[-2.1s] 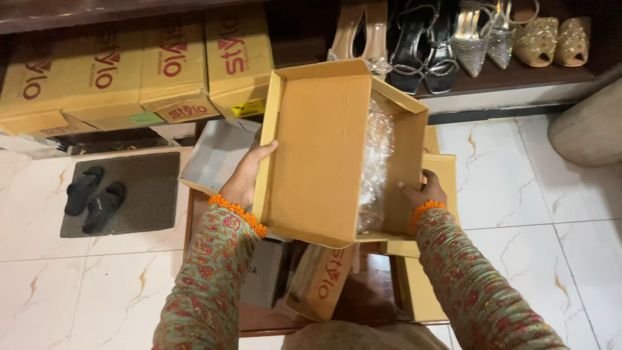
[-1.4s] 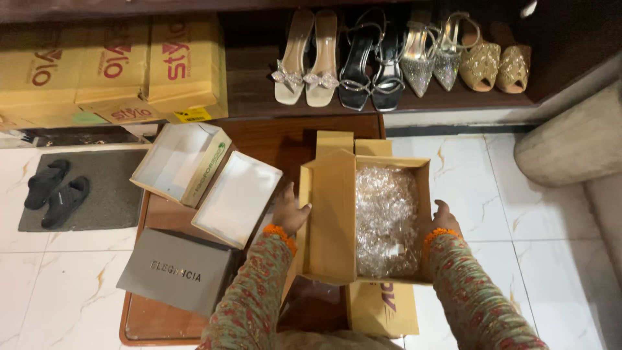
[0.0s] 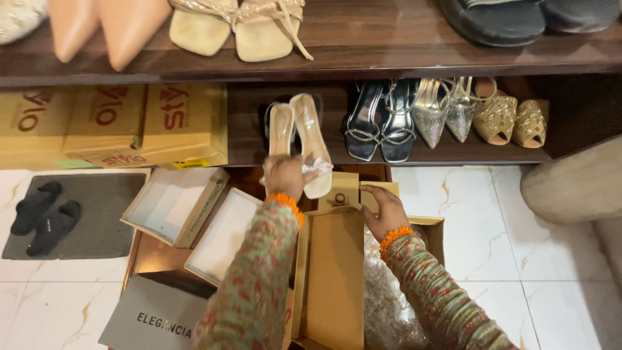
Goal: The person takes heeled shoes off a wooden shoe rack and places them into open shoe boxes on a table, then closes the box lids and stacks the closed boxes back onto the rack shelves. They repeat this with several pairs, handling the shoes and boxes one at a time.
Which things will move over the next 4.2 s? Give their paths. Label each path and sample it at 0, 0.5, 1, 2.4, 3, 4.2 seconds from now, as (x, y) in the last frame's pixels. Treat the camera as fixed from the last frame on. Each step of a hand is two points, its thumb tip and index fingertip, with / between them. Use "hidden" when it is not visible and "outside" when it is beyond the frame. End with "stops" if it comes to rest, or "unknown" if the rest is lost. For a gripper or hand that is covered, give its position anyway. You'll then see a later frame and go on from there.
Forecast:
beige heeled sandal with bow: (311, 146) (344, 222) (427, 278) (411, 252) (414, 285) (420, 308)
beige heeled sandal with bow: (280, 141) (312, 212) (326, 232) (337, 242) (367, 254) (389, 240)
left hand: (319, 174)/(303, 160) (351, 247)/(339, 221) (348, 221)/(344, 211) (344, 236)/(347, 230) (377, 201)/(394, 220) (355, 194)/(374, 206)
right hand: (361, 207)/(362, 187) (357, 204)/(351, 198) (433, 271)/(421, 251) (408, 258)/(424, 253) (396, 273)/(408, 247) (437, 264)/(423, 267)

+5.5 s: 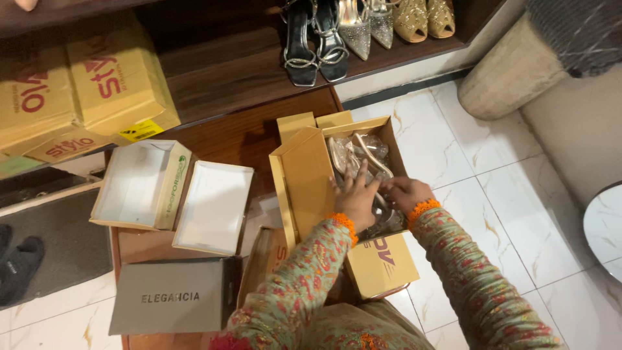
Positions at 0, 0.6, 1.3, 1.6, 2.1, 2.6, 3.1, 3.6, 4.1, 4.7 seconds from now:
tan Stylo shoe box with plastic lining: (338, 185) (338, 185) (345, 186) (340, 188) (336, 181) (376, 178) (359, 181) (272, 131) (228, 89) (199, 65)
beige heeled sandal with bow: (348, 175) (348, 180) (356, 188) (356, 188) (356, 188) hidden hidden hidden hidden hidden
left hand: (373, 215)/(380, 178) (357, 206)/(372, 196) (306, 180)/(302, 164) (298, 216)/(277, 220) (252, 158)/(286, 161) (394, 195)/(392, 182) (324, 178)/(323, 178) (240, 143)/(240, 126) (216, 108)/(183, 93) (249, 103)/(242, 64)
right hand: (390, 190)/(387, 187) (392, 191)/(396, 177) (402, 182)/(405, 170) (396, 204)/(408, 179) (395, 184)/(410, 182) (424, 173)/(414, 182) (384, 178)/(393, 186) (311, 130)/(322, 132) (271, 86)/(278, 78) (280, 91)/(281, 90)

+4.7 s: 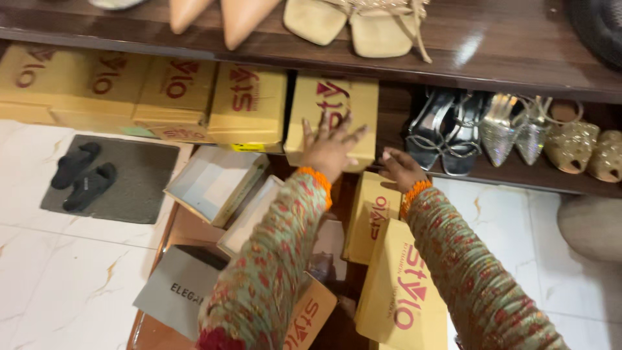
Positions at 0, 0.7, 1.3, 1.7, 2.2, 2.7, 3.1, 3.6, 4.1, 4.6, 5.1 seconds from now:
tan Stylo shoe box: (400, 290) (400, 290) (410, 289) (405, 286) (335, 272) (297, 300) (289, 302) stops
tan Stylo Active shoe box: outside outside outside outside outside outside outside (409, 349) outside (437, 242) (422, 251)
left hand: (356, 161)/(367, 123) (345, 150)/(359, 116) (373, 266)/(359, 230) (383, 296)/(373, 271) (321, 276)/(316, 250) (290, 291)/(279, 256) (369, 298)/(366, 271) (398, 329)/(384, 316) (431, 318)/(420, 322) (371, 245)/(368, 244) (348, 226)/(358, 227)
right hand: (387, 156)/(387, 151) (415, 212)/(414, 206) (436, 278)/(458, 263) (408, 294)/(417, 274) (363, 272)/(369, 247) (337, 309)/(343, 281) (439, 324)/(445, 314) outside/(431, 330) (485, 337)/(488, 330) (413, 247)/(420, 211) (408, 284)/(403, 264)

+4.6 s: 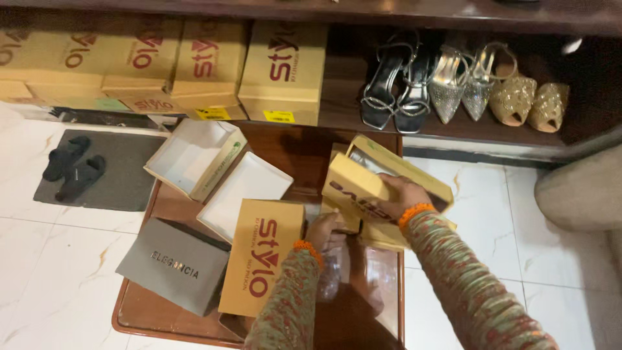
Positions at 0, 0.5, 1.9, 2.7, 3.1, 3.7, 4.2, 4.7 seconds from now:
tan Stylo Active shoe box: (387, 190) (366, 198) (333, 229) (361, 239) (350, 219) (349, 212) (351, 207) (342, 209)
black strappy heeled sandal: (413, 89) (413, 89) (413, 89) (413, 89) (413, 89) (418, 93) (411, 109) (417, 131)
left hand: (338, 208)/(339, 211) (313, 188)/(327, 192) (291, 204)/(258, 192) (342, 246)/(313, 220) (333, 224)/(308, 202) (363, 215)/(345, 201) (352, 220)/(333, 210) (358, 172)/(344, 169)
right hand: (373, 203)/(379, 170) (368, 236)/(364, 219) (348, 236)/(347, 224) (384, 221)/(378, 212) (382, 212)/(375, 203) (400, 140)/(396, 107) (383, 146)/(379, 118) (377, 128)/(381, 129)

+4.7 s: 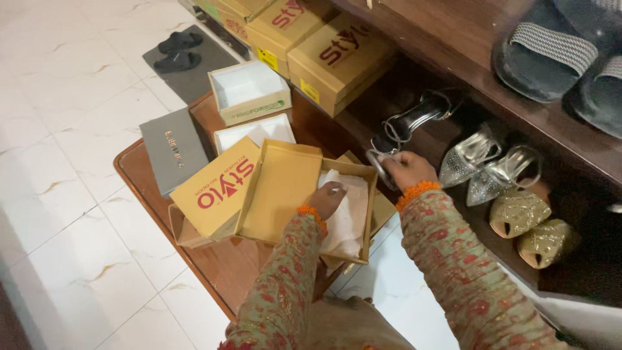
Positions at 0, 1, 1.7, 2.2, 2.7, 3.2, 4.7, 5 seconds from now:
tan Stylo Active shoe box: (306, 199) (306, 199) (306, 199) (306, 199) (306, 199) (306, 199) (349, 204) (348, 205)
black strappy heeled sandal: (385, 165) (327, 193) (296, 158) (296, 158) (296, 158) (296, 158) hidden hidden
black strappy heeled sandal: (418, 117) (418, 117) (418, 117) (396, 150) (346, 197) (359, 215) hidden hidden
left hand: (349, 187)/(344, 180) (318, 207)/(316, 202) (320, 207)/(318, 204) (324, 186)/(321, 184) (347, 189)/(353, 196) (320, 214)/(321, 210) (346, 210)/(343, 216) (341, 212)/(334, 218)
right hand: (384, 160)/(391, 165) (334, 224)/(345, 230) (361, 191)/(364, 176) (365, 184)/(377, 175) (353, 211)/(371, 198) (361, 238)/(373, 234) (397, 204)/(397, 207) (362, 204)/(374, 187)

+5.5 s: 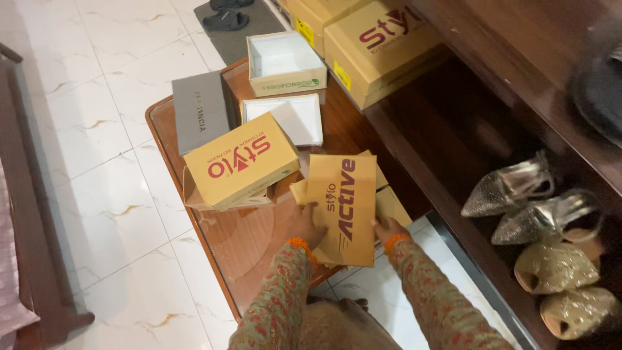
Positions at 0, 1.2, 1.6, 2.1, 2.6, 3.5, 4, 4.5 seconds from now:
tan Stylo Active shoe box: (340, 209) (330, 153) (414, 175) (434, 135) (416, 109) (421, 103) stops
left hand: (326, 228)/(314, 203) (279, 142)/(289, 154) (370, 152)/(367, 160) (415, 182)/(417, 131) (428, 167)/(437, 122) (428, 159)/(429, 111) (407, 162)/(436, 125) (463, 230)/(493, 209)
right hand: (368, 219)/(377, 218) (353, 188)/(367, 173) (432, 211)/(437, 207) (438, 163)/(469, 152) (439, 128)/(467, 121) (443, 206)/(471, 198) (433, 222)/(459, 198) (510, 262)/(547, 246)

